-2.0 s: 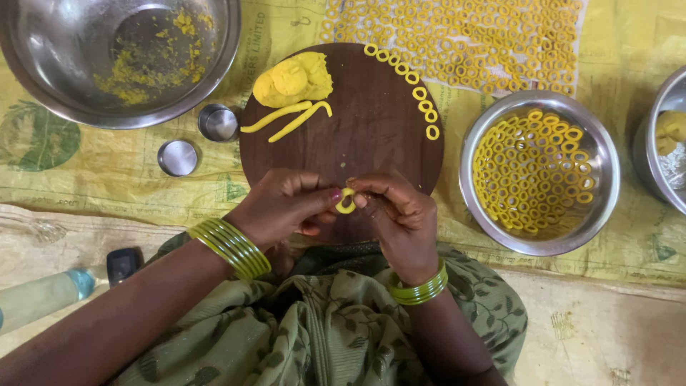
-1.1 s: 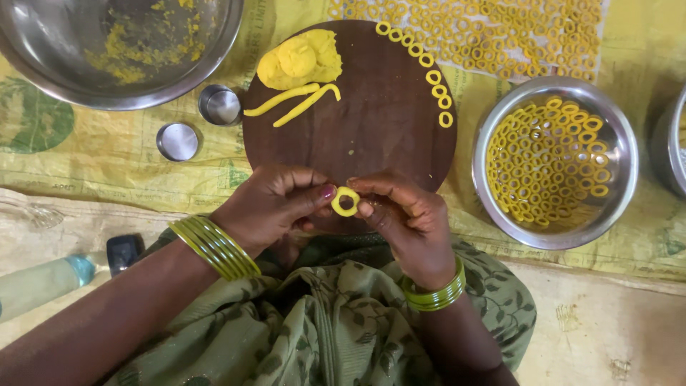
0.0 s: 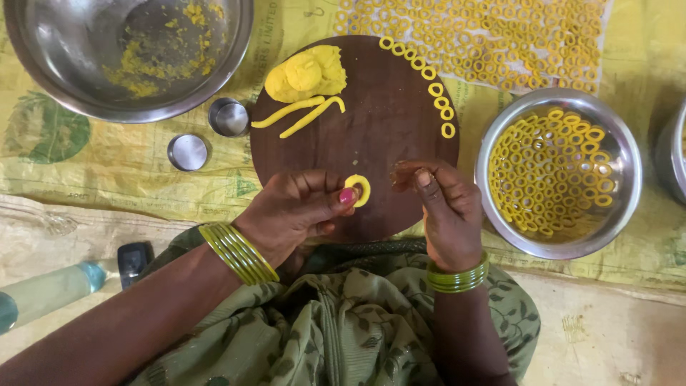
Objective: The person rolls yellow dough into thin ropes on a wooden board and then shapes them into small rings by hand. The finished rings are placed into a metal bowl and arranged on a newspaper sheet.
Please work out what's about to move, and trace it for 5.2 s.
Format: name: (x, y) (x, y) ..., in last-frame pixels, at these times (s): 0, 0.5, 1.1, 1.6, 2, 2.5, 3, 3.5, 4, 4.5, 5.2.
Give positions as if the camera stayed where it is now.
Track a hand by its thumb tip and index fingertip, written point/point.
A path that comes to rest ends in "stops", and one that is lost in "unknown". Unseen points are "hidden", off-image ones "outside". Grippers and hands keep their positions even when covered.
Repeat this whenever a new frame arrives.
small yellow dough ring: (357, 191) (356, 187) (360, 198) (413, 146) (444, 151) (447, 161) (447, 161) (458, 148) (464, 141) stops
left hand: (349, 191)/(353, 200) (354, 211)/(359, 192) (346, 199)/(353, 201) (331, 210)/(323, 167) (323, 216)/(330, 182) (329, 207)/(337, 188) (326, 213)/(339, 201) (338, 247)/(349, 230) (341, 241)/(351, 225) stops
right hand: (420, 174)/(404, 166) (417, 178)/(399, 172) (377, 214)/(366, 194) (418, 157)/(417, 152) (448, 162)/(451, 156) (406, 195)/(421, 169) (406, 199)/(442, 166) (423, 174)/(454, 157) (431, 167)/(465, 147) (418, 169)/(454, 145) (420, 147)/(464, 129)

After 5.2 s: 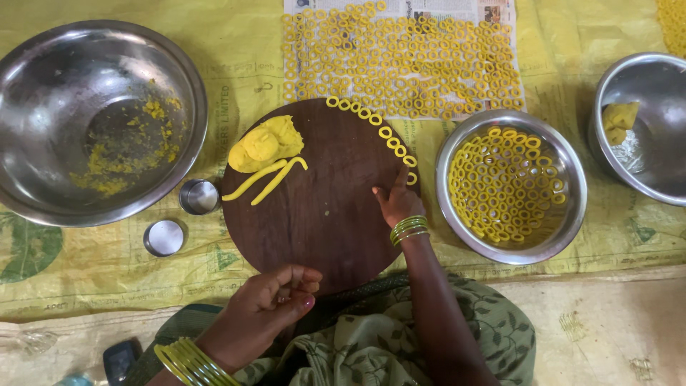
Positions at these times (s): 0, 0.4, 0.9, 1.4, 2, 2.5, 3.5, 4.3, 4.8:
small yellow dough ring: (411, 178) (411, 178) (411, 173) (409, 176) (391, 180) stops
long yellow dough rope: (279, 177) (279, 177) (279, 177) (279, 177) (279, 177) (281, 187) (295, 230) (323, 229) (333, 195)
left hand: (309, 299)/(318, 283) (307, 298)/(316, 280) (309, 300)/(317, 283) (309, 301)/(314, 283) (338, 371)/(341, 338) (345, 385)/(337, 364) outside/(340, 367) (347, 361)/(341, 319) outside/(351, 366)
right hand: (374, 189)/(409, 164) (373, 206)/(407, 193) (384, 191)/(423, 175) (383, 193)/(425, 182) (320, 187)/(337, 170) (323, 196)/(325, 194) (331, 241)/(323, 234) (365, 231)/(358, 218) (312, 170)/(328, 131)

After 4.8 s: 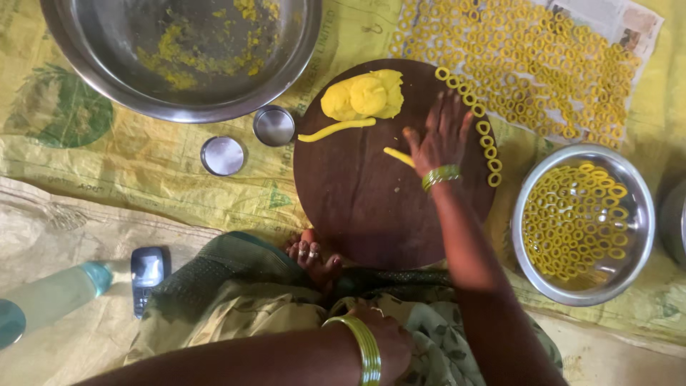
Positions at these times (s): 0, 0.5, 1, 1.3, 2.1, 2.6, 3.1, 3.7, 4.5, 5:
long yellow dough rope: (424, 168) (385, 220) (411, 170) (387, 201) (375, 228) (377, 228) (373, 203) (405, 228) (423, 217) (400, 208)
short yellow dough strip: hidden hidden hidden hidden hidden hidden (301, 223) (352, 239) (308, 143) (302, 143)
left hand: (384, 385)/(390, 343) (380, 364)/(383, 341) (383, 365)/(384, 344) (390, 364)/(388, 346) (361, 233)/(373, 207) (367, 236)/(365, 228) (329, 192)/(325, 187) (381, 236)/(372, 226) (316, 177)/(326, 138) (316, 279)/(340, 246)
right hand: (403, 128)/(442, 94) (338, 259)/(358, 210) (384, 134)/(414, 99) (340, 225)/(347, 180) (381, 236)/(380, 224) (378, 240)/(377, 224) (394, 227)/(389, 216) (411, 225)/(397, 217) (425, 210)/(416, 202) (446, 214)/(434, 198)

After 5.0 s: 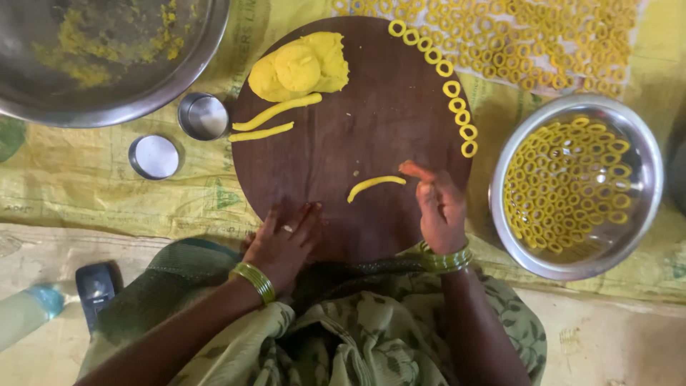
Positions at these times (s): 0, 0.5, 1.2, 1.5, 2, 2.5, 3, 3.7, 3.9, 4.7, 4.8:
long yellow dough rope: (374, 182) (377, 168) (354, 193) (362, 182) (357, 187) (371, 158) (365, 168) (365, 156) (367, 164) (375, 197) (376, 196)
left hand: (298, 265)/(320, 228) (317, 236)/(327, 210) (317, 233)/(324, 204) (315, 237)/(324, 208) (318, 238)/(323, 214) (315, 236)/(324, 210) (309, 237)/(318, 211) (296, 233)/(310, 215) (294, 237)/(299, 220) (331, 200)/(333, 181) (339, 199)/(337, 182)
right hand: (421, 183)/(409, 167) (347, 176)/(374, 134) (323, 226)/(349, 181) (330, 206)/(359, 162) (320, 226)/(339, 179) (338, 164)/(363, 116) (330, 186)/(344, 138) (329, 181)/(342, 133) (323, 197)/(338, 148) (351, 197)/(351, 188) (352, 199)/(352, 188)

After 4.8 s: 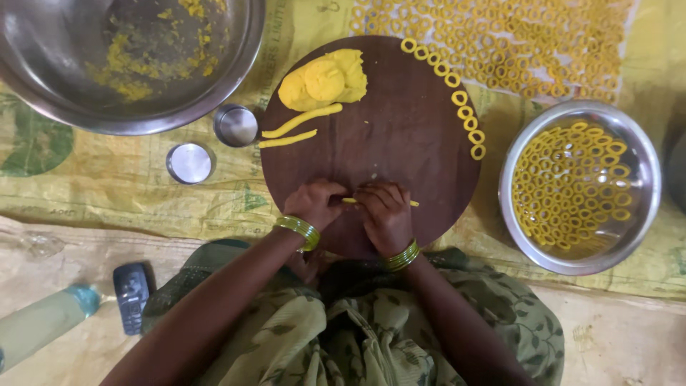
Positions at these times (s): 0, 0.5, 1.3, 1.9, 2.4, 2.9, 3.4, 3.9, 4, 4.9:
long yellow dough rope: (381, 202) (380, 205) (363, 200) (372, 193) (370, 197) (380, 160) (369, 206) (367, 209) (364, 217) (366, 224)
left hand: (346, 207)/(343, 192) (349, 207)/(345, 200) (334, 106)/(308, 57) (328, 192)/(316, 158) (313, 236)/(320, 202) (307, 236)/(315, 210) (296, 237)/(317, 211) (311, 237)/(316, 208) (306, 237)/(316, 208) (312, 236)/(321, 207)
right hand: (358, 205)/(358, 195) (355, 206)/(356, 195) (377, 187)/(383, 165) (338, 216)/(353, 171) (345, 227)/(348, 179) (356, 146)/(373, 101) (344, 244)/(344, 193) (346, 249)/(345, 196) (360, 248)/(367, 196) (358, 285)/(365, 229)

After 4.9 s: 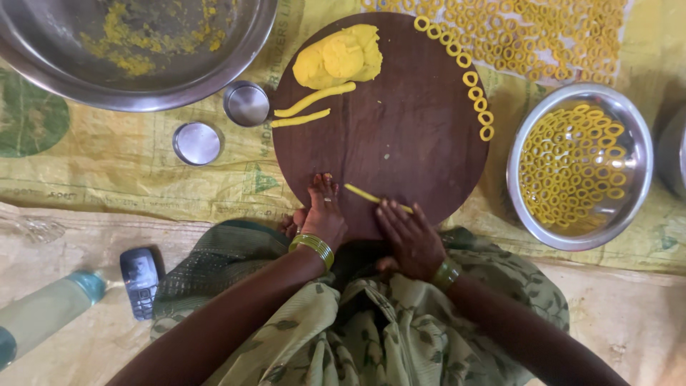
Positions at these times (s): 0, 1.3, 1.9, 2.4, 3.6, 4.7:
long yellow dough rope: (382, 202) (392, 175) (404, 163) (413, 156) (420, 153) (389, 177)
left hand: (324, 214)/(332, 185) (331, 225)/(332, 199) (321, 220)/(332, 193) (324, 218)/(333, 193) (382, 132)/(383, 126) (321, 186)/(327, 155)
right hand: (374, 265)/(381, 208) (381, 227)/(398, 176) (397, 203)/(414, 153) (418, 179)/(442, 137) (448, 177)/(451, 169) (372, 230)/(385, 181)

